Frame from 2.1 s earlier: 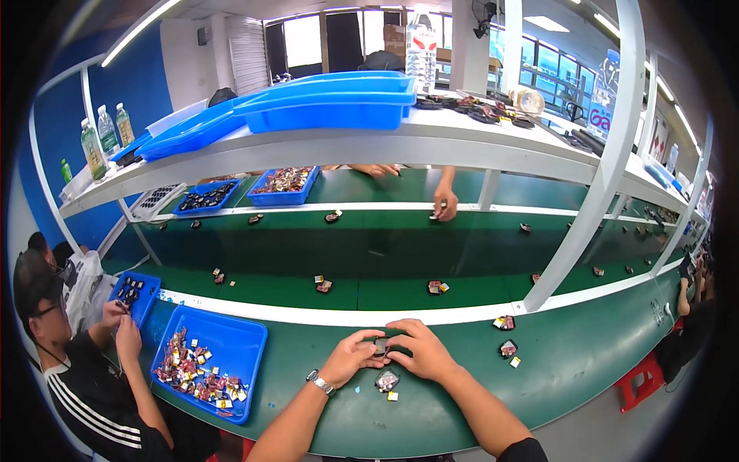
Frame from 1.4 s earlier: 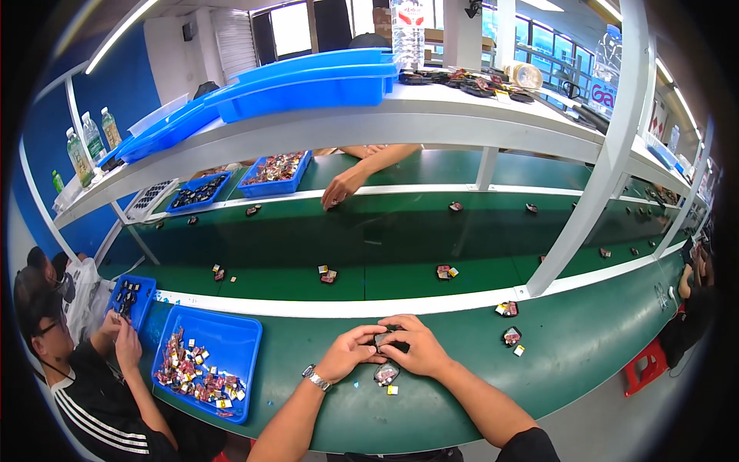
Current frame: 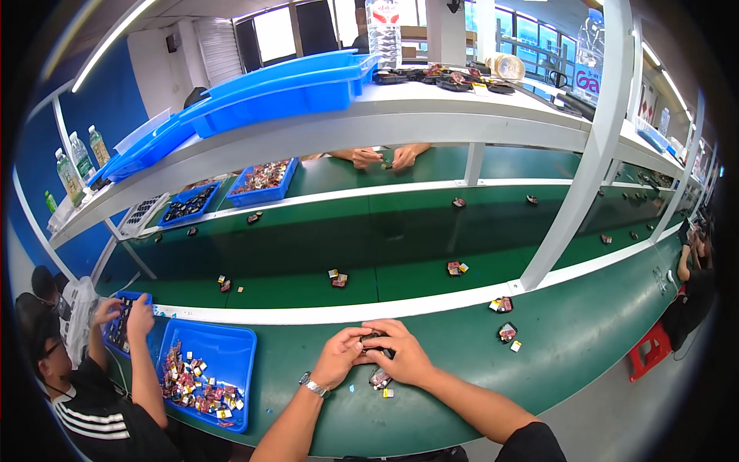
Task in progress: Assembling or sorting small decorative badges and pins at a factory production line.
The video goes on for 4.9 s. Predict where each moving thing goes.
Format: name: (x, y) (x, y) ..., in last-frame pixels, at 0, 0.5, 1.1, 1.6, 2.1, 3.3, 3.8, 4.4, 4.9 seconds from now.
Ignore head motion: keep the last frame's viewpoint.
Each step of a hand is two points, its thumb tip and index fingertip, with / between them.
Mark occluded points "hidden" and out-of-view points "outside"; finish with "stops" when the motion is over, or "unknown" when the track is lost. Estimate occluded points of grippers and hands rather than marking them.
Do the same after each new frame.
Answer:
small black casing with wired components: (374, 342) (379, 338) (366, 342) (364, 343) (367, 345) (382, 341) (417, 266) (418, 276) (418, 276)
small black casing with wired components: (339, 280) (339, 280) (339, 280) (339, 280) (339, 280) (339, 280) (339, 280) (361, 285) (348, 355)
right hand: (371, 352)/(364, 344) (371, 351)/(367, 341) (377, 349)/(374, 342) (375, 346)/(374, 338) (376, 345)/(374, 342) (375, 342)/(375, 330) (436, 263)/(439, 260) (396, 280)/(412, 269) (385, 356)/(376, 333)

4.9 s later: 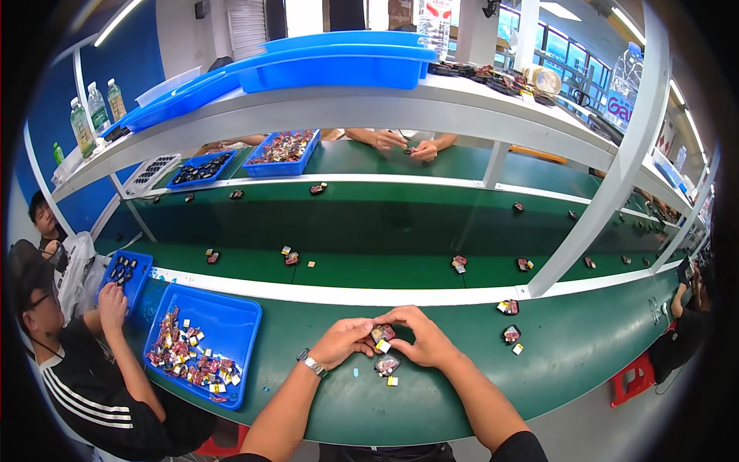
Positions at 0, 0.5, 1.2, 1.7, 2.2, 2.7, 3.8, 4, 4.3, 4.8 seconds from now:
small black casing with wired components: (382, 335) (386, 321) (385, 324) (383, 325) (389, 330) (394, 328) (396, 322) (393, 321) (387, 325) (385, 335)
left hand: (368, 324)/(382, 327) (372, 328)/(380, 310) (372, 329)/(380, 315) (374, 332)/(380, 315) (374, 332)/(380, 317) (371, 326)/(378, 317) (368, 326)/(373, 316) (368, 323)/(374, 313) stops
right hand: (391, 343)/(386, 319) (384, 328)/(388, 313) (386, 333)/(387, 329) (386, 333)/(384, 326) (386, 337)/(384, 331) (381, 335)/(379, 328) (377, 335)/(373, 326) (381, 332)/(376, 322) stops

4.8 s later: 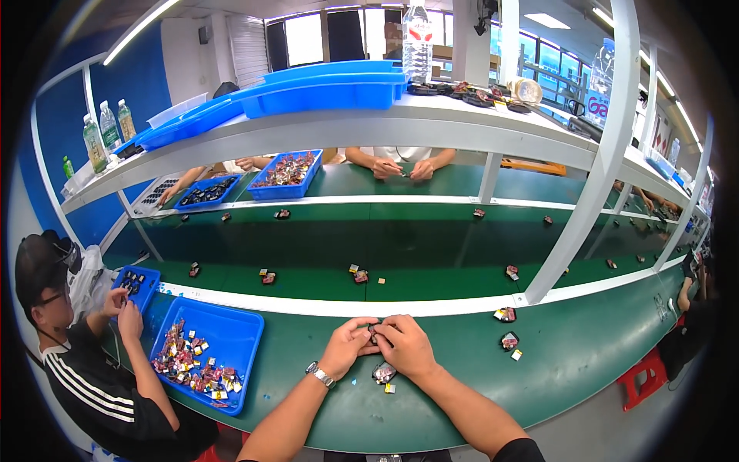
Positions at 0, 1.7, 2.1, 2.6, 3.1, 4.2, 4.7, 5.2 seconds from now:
small black casing with wired components: (375, 334) (424, 308) (466, 304) (540, 293) stops
small black casing with wired components: (360, 276) (360, 276) (360, 276) (383, 305) (372, 350) (379, 340) stops
left hand: (369, 334)/(376, 322) (364, 331)/(363, 314) (360, 321)/(363, 313) (355, 312)/(363, 311) (368, 330)/(380, 327) (372, 331)/(377, 323) stops
right hand: (380, 337)/(378, 329) (411, 300)/(413, 298) (418, 275)/(429, 263) (385, 308)/(394, 282) (385, 349)/(374, 323) (387, 341)/(387, 336) stops

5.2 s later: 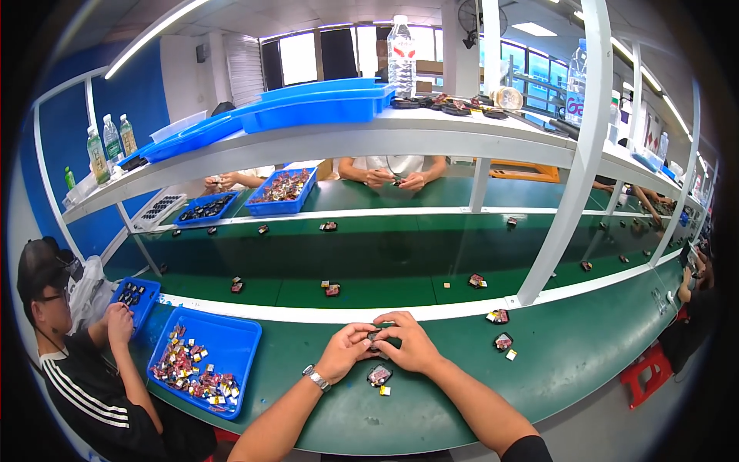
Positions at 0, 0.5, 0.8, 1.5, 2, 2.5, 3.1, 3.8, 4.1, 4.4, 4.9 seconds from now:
small black casing with wired components: (375, 340) (374, 337) (374, 336) (376, 332) (373, 334) (374, 334) (372, 336) (376, 333) (379, 334) (430, 291) (442, 284)
small black casing with wired components: (333, 290) (333, 290) (333, 290) (333, 290) (333, 290) (333, 290) (333, 290) (333, 290) (333, 290) (333, 290) (388, 288)
left hand: (369, 342)/(373, 331) (365, 339)/(369, 329) (365, 337)/(368, 329) (362, 338)/(365, 329) (361, 336)/(365, 325) (362, 337)/(365, 327) (364, 338)/(368, 328) (365, 339)/(367, 330) (364, 340)/(365, 328) stops
right hand: (378, 346)/(376, 341) (374, 346)/(371, 339) (373, 345)/(369, 339) (371, 347)/(367, 339) (377, 342)/(376, 336) (373, 341)/(375, 335) (374, 341)/(374, 334) (374, 338)/(377, 330) (372, 338)/(375, 332) (435, 285)/(443, 283) (401, 293)/(419, 281)

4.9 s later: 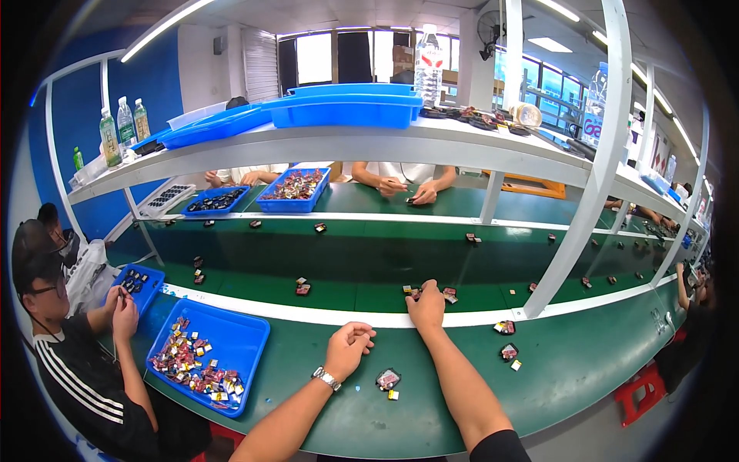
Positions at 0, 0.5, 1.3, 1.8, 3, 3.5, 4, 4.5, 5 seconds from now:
small black casing with wired components: (416, 293) (393, 348) (404, 341) (406, 343) (415, 334) (417, 334) (402, 331) (399, 335) (397, 335)
left hand: (366, 335)/(369, 330) (373, 343)/(384, 341) (377, 352)/(383, 339) (378, 354)/(383, 343) (369, 345)/(373, 336) (369, 343)/(373, 334) (372, 342)/(375, 332) stops
right hand: (408, 300)/(427, 289) (394, 355)/(383, 331) (388, 358)/(387, 352) (387, 359)/(384, 354) (381, 355)/(377, 346) (385, 352)/(382, 344) stops

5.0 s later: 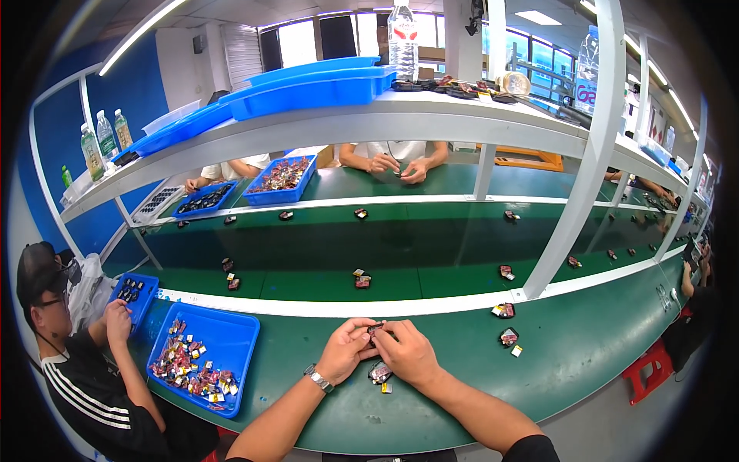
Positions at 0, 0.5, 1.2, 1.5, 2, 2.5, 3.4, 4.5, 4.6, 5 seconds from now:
small black casing with wired components: (375, 333) (373, 328) (413, 280) stops
small black casing with wired components: (363, 281) (363, 281) (363, 281) (363, 281) (363, 281) (394, 280) (360, 339) (373, 339) stops
left hand: (369, 333)/(373, 324) (363, 331)/(367, 318) (365, 336)/(367, 324) (366, 337)/(369, 328) (363, 334)/(365, 332) (349, 322)/(353, 331) (360, 325)/(372, 324) (373, 348)/(379, 331) stops
right hand: (381, 340)/(381, 334) (372, 338)/(374, 324) (386, 335)/(366, 325) (394, 337)/(373, 328) (387, 340)/(371, 330) (394, 286)/(411, 262) (387, 350)/(376, 321) (386, 349)/(385, 345) stops

